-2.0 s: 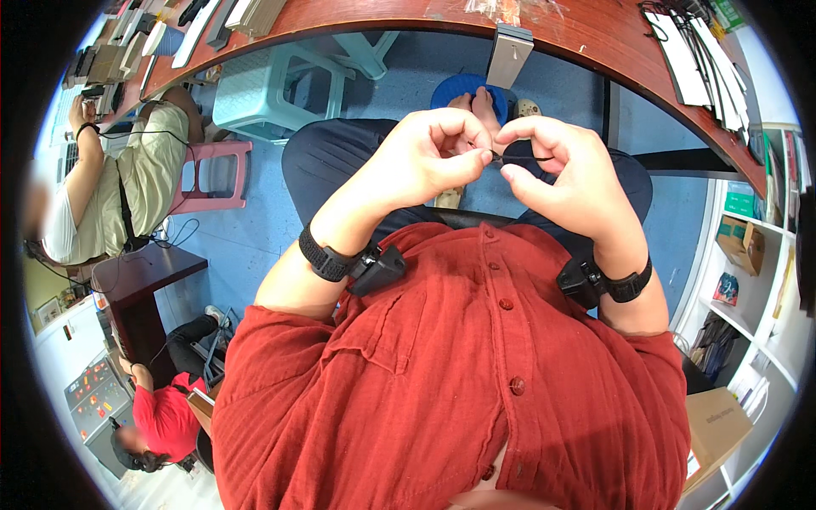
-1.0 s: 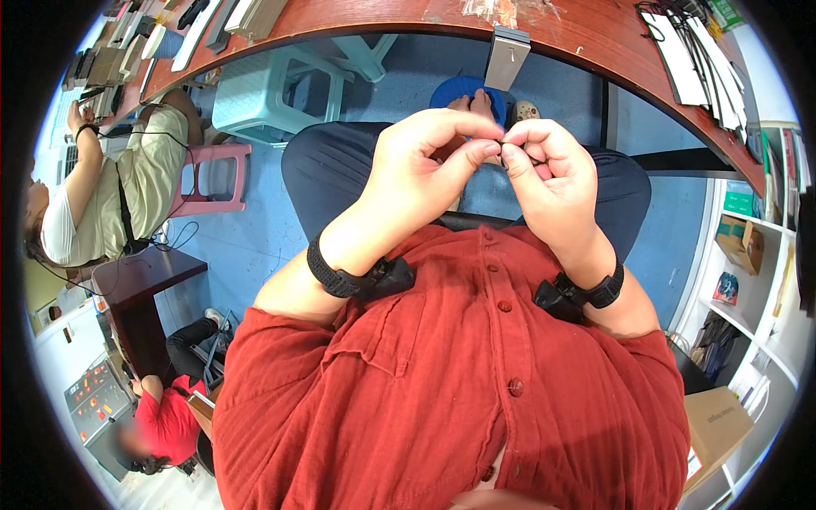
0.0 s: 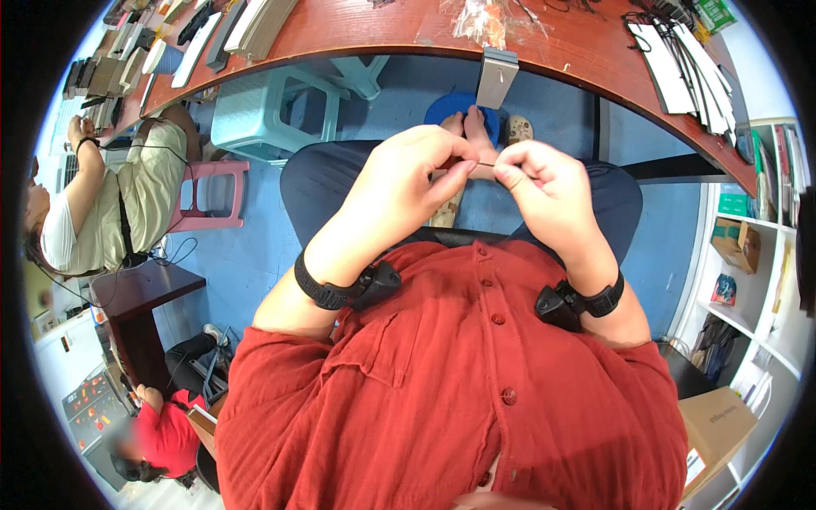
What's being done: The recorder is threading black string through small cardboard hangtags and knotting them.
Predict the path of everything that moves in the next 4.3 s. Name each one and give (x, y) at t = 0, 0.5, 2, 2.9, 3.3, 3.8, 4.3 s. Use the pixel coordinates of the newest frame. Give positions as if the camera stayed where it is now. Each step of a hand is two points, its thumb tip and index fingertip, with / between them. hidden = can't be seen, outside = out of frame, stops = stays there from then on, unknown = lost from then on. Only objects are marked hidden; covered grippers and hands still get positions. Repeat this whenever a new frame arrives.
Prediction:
black string: (486, 164) (493, 132) (507, 145) (495, 175) (490, 169) (627, 76) (659, 22)
white cardboard hangtag: (495, 84) (495, 84) (478, 151) hidden hidden hidden (675, 54)
left hand: (462, 167)/(461, 157) (477, 165)/(475, 156) (494, 134)/(497, 122) (485, 176)/(499, 153) (475, 159)/(469, 159) (362, 39)/(362, 21) (252, 7)/outside
right hand: (504, 167)/(504, 169) (508, 96)/(495, 97) (506, 136)/(508, 150) (490, 171)/(493, 162) (500, 160)/(483, 174) (638, 101)/(650, 101) (678, 64)/(689, 48)

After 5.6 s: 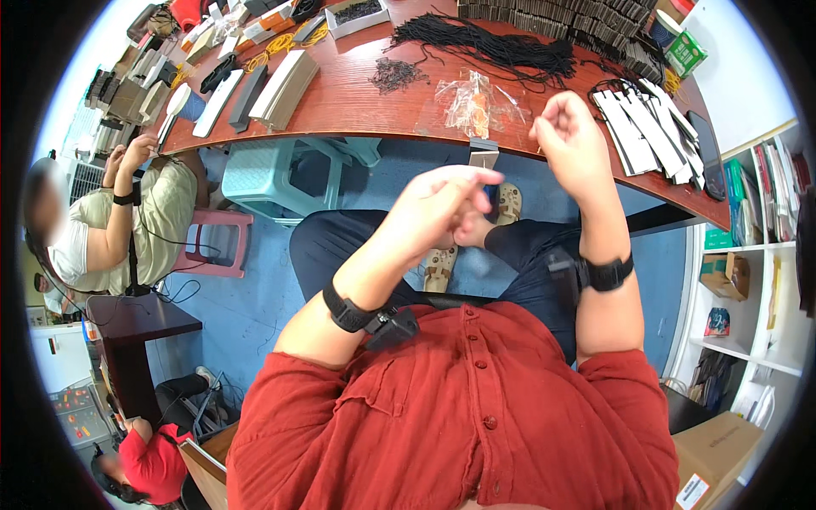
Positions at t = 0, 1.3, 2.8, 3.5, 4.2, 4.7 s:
black string: (541, 143) (472, 240) (527, 240) (425, 227) hidden hidden
left hand: (473, 171)/(489, 176) (473, 218)/(472, 217) (447, 181)/(454, 191) (414, 227)/(428, 227) (458, 214)/(459, 209) (482, 203)/(481, 202)
right hand: (540, 125)/(538, 118) (499, 239)/(490, 254) (614, 229)/(601, 235) (426, 242)/(427, 257) (472, 194)/(460, 202) (491, 207)/(488, 205)

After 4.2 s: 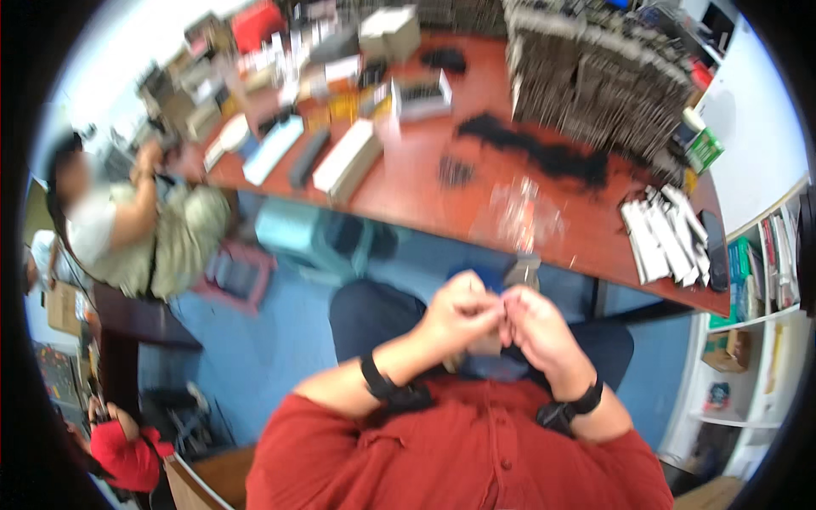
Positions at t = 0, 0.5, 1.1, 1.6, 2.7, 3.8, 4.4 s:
black string: hidden hidden (515, 323) (531, 308) (530, 297) (524, 296) (518, 296)
small black safety pin: hidden hidden hidden (439, 182) (525, 291) (515, 287) (511, 288)
left hand: (498, 312)/(498, 308) (518, 303)/(517, 303) (424, 183)/(424, 178) (434, 182)/(430, 176) (521, 298)/(507, 295) (523, 301)/(525, 289) (512, 295)/(511, 292)
right hand: (513, 298)/(501, 302) (525, 308)/(523, 305) (520, 326)/(524, 327) (531, 315)/(535, 314) (532, 301)/(535, 302) (527, 302)/(525, 298) (522, 301)/(527, 290)

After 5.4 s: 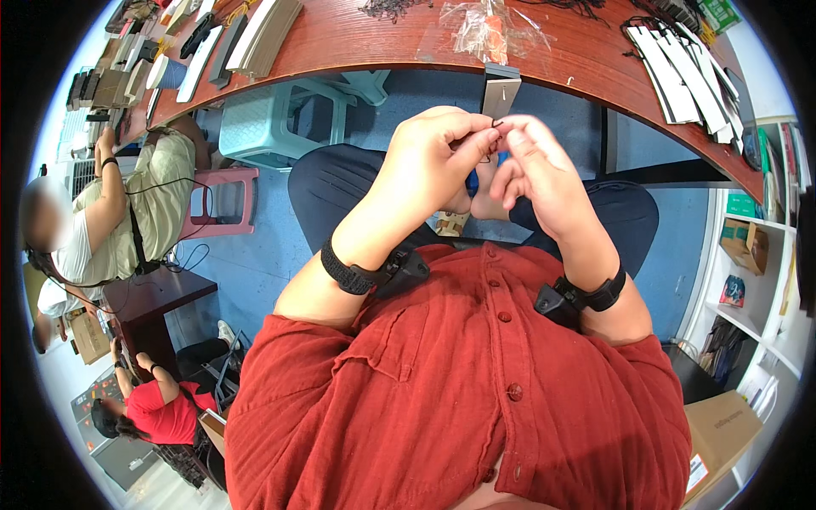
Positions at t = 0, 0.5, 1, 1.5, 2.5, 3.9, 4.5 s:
black string: (496, 125) (487, 135) (485, 133) (490, 181) (499, 176) (513, 165) (491, 165)
left hand: (491, 138)/(488, 128) (481, 128)/(487, 127) (484, 128)/(490, 138) (496, 179)/(496, 193) (472, 181)/(467, 181) (486, 164)/(483, 158) (484, 157)/(483, 155)
right hand: (518, 129)/(494, 142) (510, 157)/(511, 155) (504, 158)/(504, 151) (505, 163)/(508, 152) (501, 178)/(503, 174) (502, 159)/(505, 157) (493, 163)/(490, 163)

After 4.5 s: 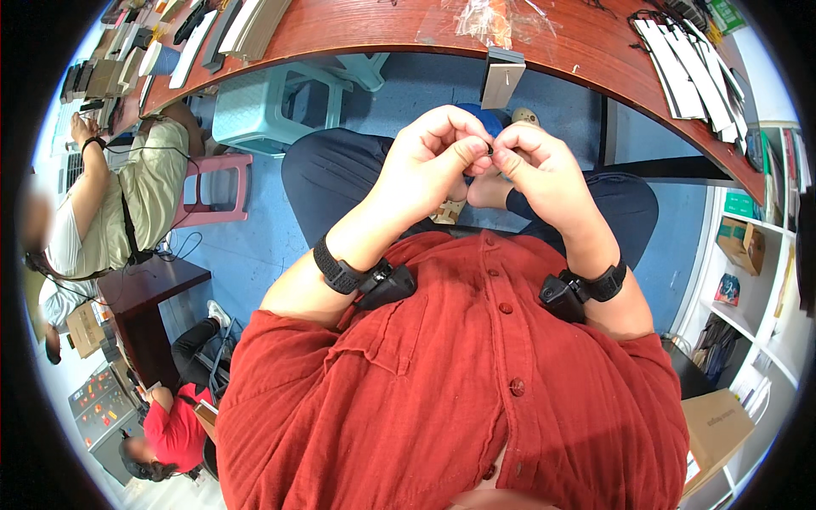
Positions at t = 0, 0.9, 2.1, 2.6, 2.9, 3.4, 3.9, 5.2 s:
white cardboard hangtag: (501, 85) (501, 85) (501, 85) (502, 85) (500, 92) (511, 109) (518, 116) (498, 217)
black string: (492, 152) (491, 161) (508, 102) (509, 114) (500, 134) (507, 146) hidden (490, 157)
left hand: (485, 143)/(485, 141) (483, 157)/(472, 136) (489, 153)/(488, 155) (487, 116)/(488, 68) (489, 117)/(489, 78) (492, 113)/(493, 97) (503, 95)/(501, 102) (478, 124)/(480, 139)
right hand: (494, 150)/(491, 150) (498, 161)/(499, 154) (520, 109)/(508, 103) (515, 115)/(519, 85) (511, 122)/(517, 88) (518, 131)/(514, 144) (518, 134)/(526, 156) (497, 177)/(499, 181)

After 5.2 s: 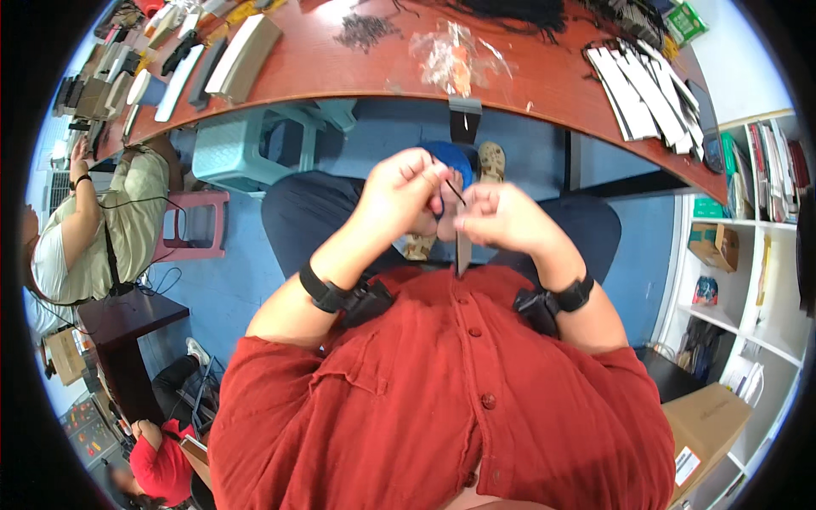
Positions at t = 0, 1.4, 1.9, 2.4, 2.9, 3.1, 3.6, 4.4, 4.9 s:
white cardboard hangtag: hidden (449, 154) (451, 149) (463, 127) stops
black string: hidden hidden hidden hidden (543, 41) (548, 41) (569, 125) (498, 173) (459, 163)
left hand: (442, 165)/(444, 178) (452, 176)/(456, 169) (454, 170)/(456, 167) (458, 147)/(453, 141) (109, 460)/(147, 484) (120, 485)/outside (478, 189)/(532, 208) (411, 124)/(422, 121) (456, 168)/(470, 165)
right hand: (461, 212)/(464, 216) (526, 404)/(512, 402) (521, 421)/(510, 407) (476, 136)/(483, 141) (543, 49)/(556, 49) (554, 48)/(560, 53) (571, 122)/(570, 127) (603, 165)/(575, 182) (488, 174)/(473, 187)

